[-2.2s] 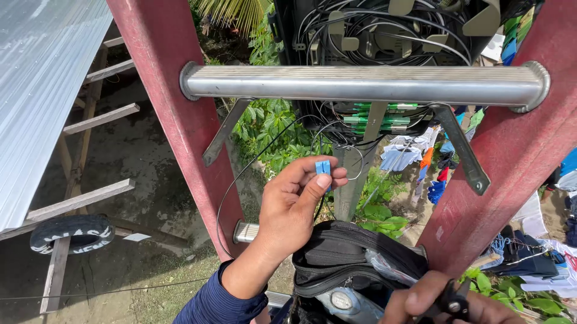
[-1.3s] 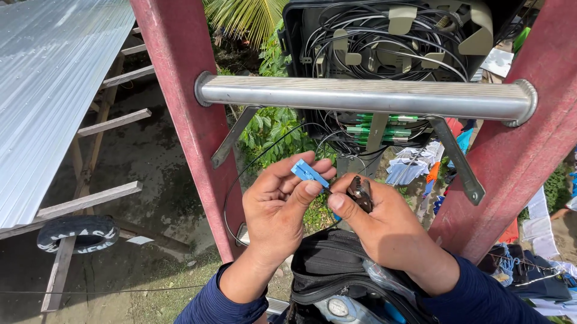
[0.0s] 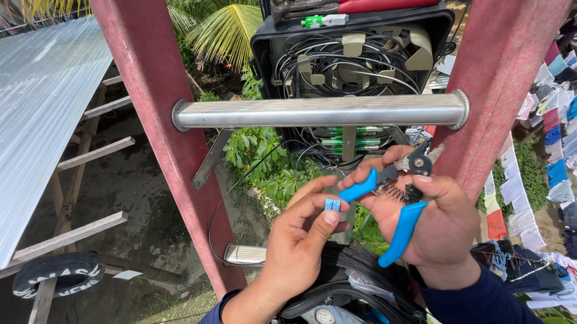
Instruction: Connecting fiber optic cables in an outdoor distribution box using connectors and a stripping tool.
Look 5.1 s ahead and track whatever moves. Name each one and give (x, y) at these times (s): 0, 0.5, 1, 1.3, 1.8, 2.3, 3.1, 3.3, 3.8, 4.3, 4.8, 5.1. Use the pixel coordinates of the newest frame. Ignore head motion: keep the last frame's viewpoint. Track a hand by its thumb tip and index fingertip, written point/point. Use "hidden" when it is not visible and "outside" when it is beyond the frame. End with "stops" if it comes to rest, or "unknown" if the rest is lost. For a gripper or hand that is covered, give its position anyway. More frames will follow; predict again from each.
small blue fiber holder: (332, 205) (319, 211) (323, 203) (327, 215) (323, 220) (326, 221) (328, 217) (328, 216) (324, 217) (321, 221) (321, 212) (319, 210)
blue-handled stripping tool: (397, 184) (389, 189) (438, 213) (411, 234) (385, 222) (379, 221) (375, 215) (375, 214) (376, 213) (376, 211) (515, 140) (393, 211)
left hand: (331, 210)/(343, 205) (322, 216)/(335, 207) (327, 213)/(336, 203) (331, 223)/(339, 215) (327, 228)/(336, 213) (332, 230)/(339, 212) (333, 228)/(343, 208) (332, 225)/(344, 206) (334, 227)/(345, 206) (332, 229)/(344, 205) (320, 223)/(334, 203) (319, 221)/(333, 200)
right hand: (424, 178)/(386, 156) (396, 254)/(368, 155) (431, 260)/(419, 183) (422, 274)/(406, 194) (406, 259)/(389, 178) (405, 256)/(381, 176) (408, 247)/(377, 171) (408, 242)/(379, 169) (412, 245)/(381, 169) (426, 238)/(382, 173) (479, 183)/(479, 116) (416, 244)/(400, 165)

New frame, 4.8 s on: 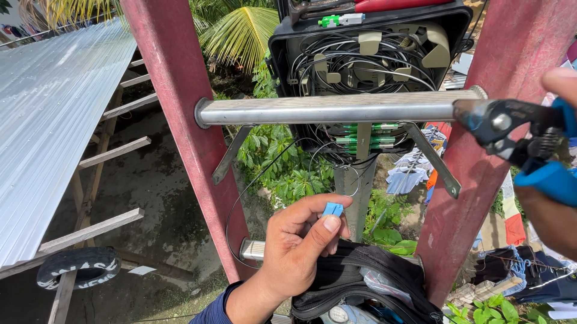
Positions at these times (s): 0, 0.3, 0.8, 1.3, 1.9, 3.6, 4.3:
small blue fiber holder: (333, 210) (331, 208) (334, 211) (337, 214) (337, 212) (419, 252) (380, 262)
blue-handled stripping tool: (527, 140) (404, 210) (393, 213) (387, 212) (384, 210) (479, 208) hidden
thin black fiber cable: (230, 211) (229, 211) (231, 212) (232, 212) (232, 214) (282, 207) (286, 222)
left hand: (333, 220)/(345, 201) (331, 218)/(344, 199) (336, 220)/(349, 200) (342, 223)/(354, 204) (343, 222)/(354, 203) (397, 268)/(416, 240) (370, 276)/(380, 257)
right hand: (491, 182)/(491, 116) (427, 243)/(412, 165) (424, 245)/(397, 170) (425, 242)/(393, 169) (419, 236)/(389, 167) (443, 277)/(440, 249) unknown

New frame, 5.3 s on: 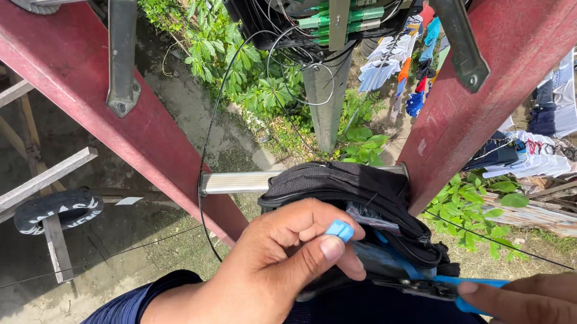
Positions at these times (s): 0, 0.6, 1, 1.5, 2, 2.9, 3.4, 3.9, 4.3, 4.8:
small blue fiber holder: (340, 231) (284, 167) (279, 138) (276, 154) (256, 163) (241, 165) (233, 161) (233, 151) (279, 154) (280, 160)
blue-handled stripping tool: (446, 288) (367, 246) (358, 231) (331, 256) stops
small black zippered case: hidden (300, 217) (300, 217) (300, 217) (285, 212) (307, 216) (295, 201) (284, 229) (294, 228) (296, 227)
thin black fiber cable: (201, 171) (200, 158) (179, 171) (183, 162) (177, 170) (173, 183) (171, 178) (159, 175) (166, 172) (164, 175)
left hand: (335, 242)/(356, 238) (279, 168)/(303, 152) (271, 143)/(297, 128) (272, 156)/(293, 142) (258, 168)/(268, 148) (242, 174)/(249, 164) (227, 162)/(244, 153) (227, 161)/(245, 146) (274, 163)/(287, 148) (275, 166)/(285, 150)
right hand: outside/(468, 296) (357, 280)/(342, 248) (347, 279)/(329, 239) (340, 225)/(325, 200) (302, 239)/(315, 190) (376, 247)/(351, 173) (340, 245)/(352, 158) (356, 261)/(352, 181) (354, 259)/(341, 234) (343, 251)/(343, 238)

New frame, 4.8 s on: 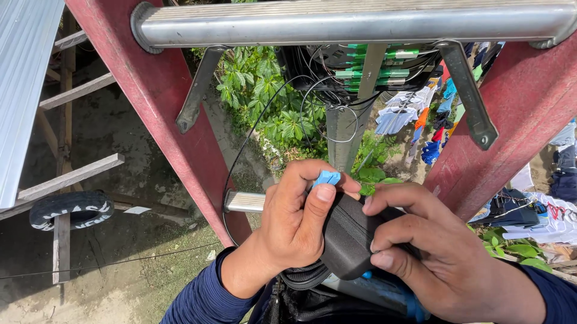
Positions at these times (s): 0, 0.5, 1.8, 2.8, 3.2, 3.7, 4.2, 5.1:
small blue fiber holder: (327, 179) (288, 170) (309, 226) (309, 213) (302, 224) (303, 229) (295, 243) (300, 239)
small black zippered case: (352, 238) (372, 227) (372, 248) (364, 229) (357, 231) (357, 228) (349, 222) (367, 222)
black fiber cleaver: hidden hidden hidden (372, 229) (366, 235) (365, 234) (353, 219) (366, 203)
thin black fiber cable: (226, 182) (226, 175) (228, 182) (229, 175) (227, 176) (226, 176) (222, 176) (229, 171)
left hand: (325, 184)/(332, 171) (283, 176)/(294, 161) (316, 232)/(316, 212) (310, 222)/(318, 204) (302, 231)/(311, 213) (304, 237)/(314, 219) (301, 244)/(300, 227) (301, 245)/(306, 228)
right hand: (375, 269)/(377, 257) (423, 217)/(422, 210) (358, 199)/(355, 202) (359, 247)/(353, 196) (382, 256)/(359, 199) (389, 251)/(339, 200) (364, 249)/(381, 211) (352, 222)/(361, 201)

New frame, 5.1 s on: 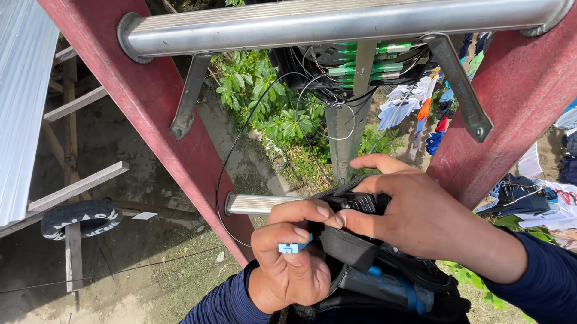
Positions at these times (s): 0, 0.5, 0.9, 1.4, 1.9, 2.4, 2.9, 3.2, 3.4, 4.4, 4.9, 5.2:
small blue fiber holder: (292, 247) (280, 229) (305, 223) (281, 235) (260, 186) (246, 199) (262, 168) (261, 165) (264, 169) (287, 183) (321, 171) (324, 173)
small black zippered case: (352, 229) (326, 214) (323, 214) (362, 259) (294, 227) (314, 245) stops
black fiber cleaver: (362, 205) (463, 194) (404, 242) (461, 283) (416, 261) (381, 244) (314, 186) (312, 193) (310, 197) (332, 145) (343, 150) (336, 155)
thin black fiber cable: (218, 182) (215, 186) (216, 182) (212, 210) (225, 177) (231, 163) (212, 183) (210, 188) (207, 188) (227, 170) (233, 182) (235, 176)
left hand: (293, 252)/(299, 235) (282, 235)/(283, 216) (303, 230)/(306, 209) (270, 236)/(287, 245) (247, 175)/(264, 179) (239, 190)/(258, 191) (264, 177)/(269, 161) (264, 173)/(270, 160) (265, 179)/(274, 164) (293, 190)/(291, 180) (323, 180)/(318, 175) (324, 181)/(314, 181)
right hand: (349, 225)/(357, 203) (518, 200)/(467, 146) (362, 277)/(363, 170) (413, 306)/(394, 215) (338, 268)/(321, 214) (348, 229)/(356, 215) (344, 166)/(339, 149) (321, 210)/(315, 145) (321, 216)/(311, 149) (340, 153)/(331, 130) (335, 178)/(346, 127) (327, 191)/(341, 122)

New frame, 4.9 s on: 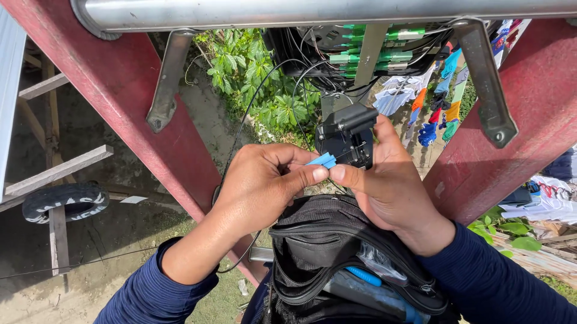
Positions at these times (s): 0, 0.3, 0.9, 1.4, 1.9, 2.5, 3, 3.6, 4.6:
small blue fiber holder: (322, 162) (325, 164) (329, 167) (329, 159) (332, 152) (326, 157) (325, 158) (332, 160) (323, 169)
black fiber cleaver: (347, 140) (339, 145) (337, 149) (355, 135) (366, 127) (360, 133) (356, 132) (363, 136) (350, 144)
thin black fiber cable: (225, 171) (227, 165) (231, 161) (217, 208) (194, 223) (177, 224) (178, 228) (186, 225) (205, 226)
left hand: (324, 173)/(319, 166) (324, 174)/(313, 172) (331, 179)/(301, 107) (358, 259)/(338, 215) (338, 169)/(315, 130) (325, 164)/(318, 155) (325, 168)/(315, 158) (331, 221)/(305, 171) (303, 202)/(303, 180)
right hand: (337, 171)/(352, 114) (328, 185)/(346, 109) (335, 175)/(342, 114) (342, 157)/(366, 102) (351, 154)/(368, 107) (348, 161)/(369, 96) (344, 166)/(363, 98) (348, 164)/(371, 97) (342, 173)/(358, 107)

